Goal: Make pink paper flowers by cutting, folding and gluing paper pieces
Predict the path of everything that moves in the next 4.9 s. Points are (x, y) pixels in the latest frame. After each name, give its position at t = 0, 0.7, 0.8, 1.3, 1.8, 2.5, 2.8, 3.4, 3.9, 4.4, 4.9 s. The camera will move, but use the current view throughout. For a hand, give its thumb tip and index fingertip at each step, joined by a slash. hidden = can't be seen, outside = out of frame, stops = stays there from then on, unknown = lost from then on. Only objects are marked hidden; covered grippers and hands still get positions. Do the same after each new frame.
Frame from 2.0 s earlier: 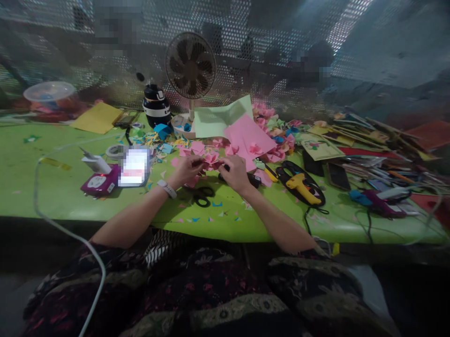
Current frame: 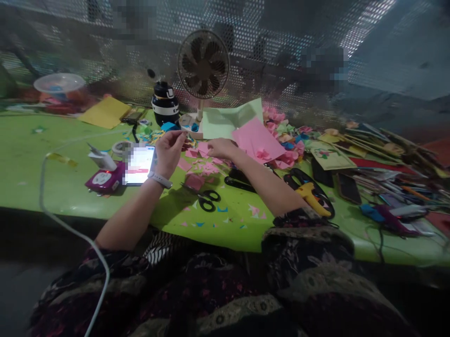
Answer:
small pink paper piece: hidden (204, 149) (205, 148) (212, 160) (211, 156) (215, 156) (214, 156) (214, 161) (212, 158) (213, 160) (214, 155)
left hand: (187, 132)/(185, 134) (197, 144)/(196, 147) (198, 146)/(198, 151) (213, 162)/(213, 157) (213, 158)/(213, 149) (214, 157)/(211, 151) (214, 157)/(211, 151) (214, 164)/(212, 156) (211, 162)/(210, 151) (214, 166)/(212, 154) (207, 160)/(206, 150)

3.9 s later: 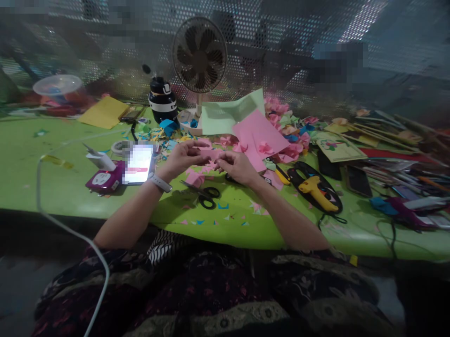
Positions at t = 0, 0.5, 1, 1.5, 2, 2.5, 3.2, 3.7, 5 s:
left hand: (210, 159)/(208, 147) (213, 162)/(211, 151) (205, 156)/(205, 147) (210, 153)/(203, 158) (207, 158)/(203, 161) (207, 160)/(206, 156) (213, 163)/(211, 155) (214, 164)/(211, 155) (215, 164)/(212, 166)
right hand: (213, 161)/(217, 164) (212, 160)/(216, 165) (213, 153)/(221, 160) (207, 168)/(208, 173) (213, 163)/(207, 163) (212, 165)/(208, 165) (212, 156)/(217, 160) stops

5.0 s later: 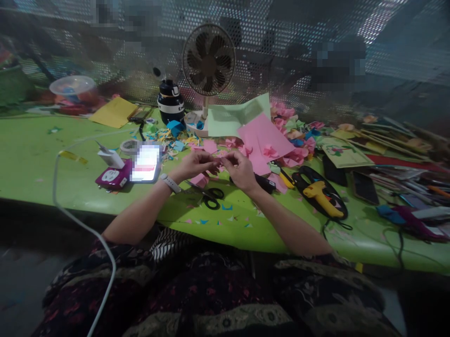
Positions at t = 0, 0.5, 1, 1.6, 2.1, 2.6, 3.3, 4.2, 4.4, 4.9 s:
black-handled scissors: (208, 196) (208, 196) (208, 196) (209, 196) (225, 173) (228, 173) stops
small pink paper piece: (220, 158) (218, 159) (217, 159) (204, 152) (200, 143) (216, 156) stops
left hand: (221, 165)/(218, 167) (219, 165)/(215, 168) (217, 161)/(213, 162) (209, 150)/(206, 151) (200, 140)/(200, 143) (212, 151)/(212, 152) (213, 155)/(214, 157) (211, 155)/(214, 156) (213, 156)/(214, 157) (215, 156)/(214, 158)
right hand: (219, 157)/(223, 160) (218, 157)/(223, 165) (217, 159)/(220, 166) (216, 204)/(218, 197) (230, 184)/(234, 179) (220, 174)/(230, 179) (219, 174)/(232, 180) (220, 172)/(231, 180) stops

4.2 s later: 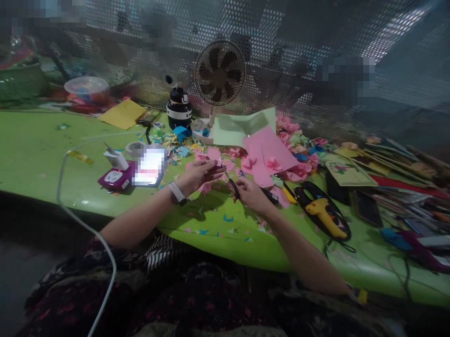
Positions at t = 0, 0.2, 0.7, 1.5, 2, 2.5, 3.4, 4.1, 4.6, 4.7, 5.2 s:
black-handled scissors: (232, 184) (233, 184) (234, 183) (233, 183) (233, 182) (222, 207) stops
small pink paper piece: (221, 168) (221, 167) (221, 167) (218, 166) (210, 156) (214, 155) (239, 174) (226, 177) (208, 159) (208, 159) (207, 171)
left hand: (215, 163)/(219, 164) (217, 164)/(218, 166) (219, 165)/(219, 166) (217, 163)/(217, 165) (204, 148)/(207, 154) (206, 154)/(211, 153) (233, 177)/(239, 171) (228, 174)/(224, 175) (213, 161)/(211, 158) (210, 163)/(210, 159) (207, 174)/(209, 171)
right hand: (223, 182)/(234, 190) (223, 182)/(234, 190) (224, 180)/(234, 189) (225, 181)/(234, 190) (225, 182)/(235, 188) (222, 214)/(223, 204) (232, 178)/(232, 180) (225, 181)/(227, 183) (263, 156)/(263, 159) (261, 154)/(262, 158) (243, 160)/(242, 162)

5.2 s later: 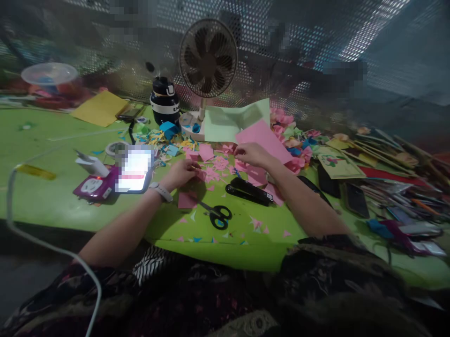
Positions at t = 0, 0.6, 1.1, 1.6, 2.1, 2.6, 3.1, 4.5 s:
pink paper rectangle: hidden hidden hidden (246, 165) (240, 171) (214, 179) (212, 180) (213, 182)
left hand: (199, 174)/(201, 170) (204, 177)/(207, 172) (207, 175)/(208, 165) (212, 170)/(214, 173) (216, 172)/(217, 173) (221, 183)/(218, 181) (217, 182)/(219, 171) (218, 185)/(214, 183)
right hand: (236, 157)/(235, 160) (246, 168)/(246, 172) (242, 166)/(250, 171) (254, 164)/(254, 167) (240, 164)/(235, 167) (224, 182)/(226, 183) (218, 186)/(224, 187) (220, 185)/(226, 190)

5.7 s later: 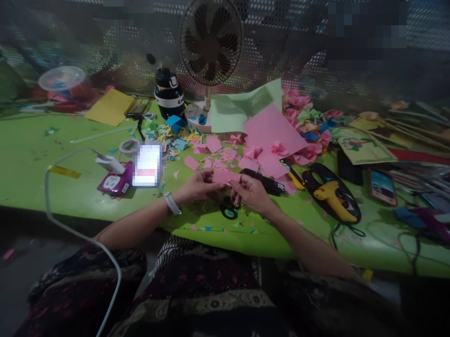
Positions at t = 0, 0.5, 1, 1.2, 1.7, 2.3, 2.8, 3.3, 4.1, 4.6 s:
pink paper rectangle: (226, 178) (224, 181) (226, 180) (222, 176) (234, 169) (222, 176) (223, 185) (229, 182) (228, 183) (229, 186)
left hand: (228, 187)/(225, 179) (225, 189)/(225, 175) (226, 188)/(224, 174) (222, 183)/(222, 169) (216, 171)/(216, 160) (224, 176)/(217, 181) (227, 181)/(217, 182) (227, 185)/(228, 183) (228, 182)/(229, 182) (229, 186)/(227, 188)
right hand: (226, 182)/(230, 187) (226, 185)/(229, 189) (226, 190)/(231, 190) (235, 184)/(238, 186) (238, 175)/(245, 185) (234, 186)/(229, 177) (228, 191)/(222, 192) (231, 180)/(233, 183) (229, 180)/(232, 182) (230, 180)/(237, 191)

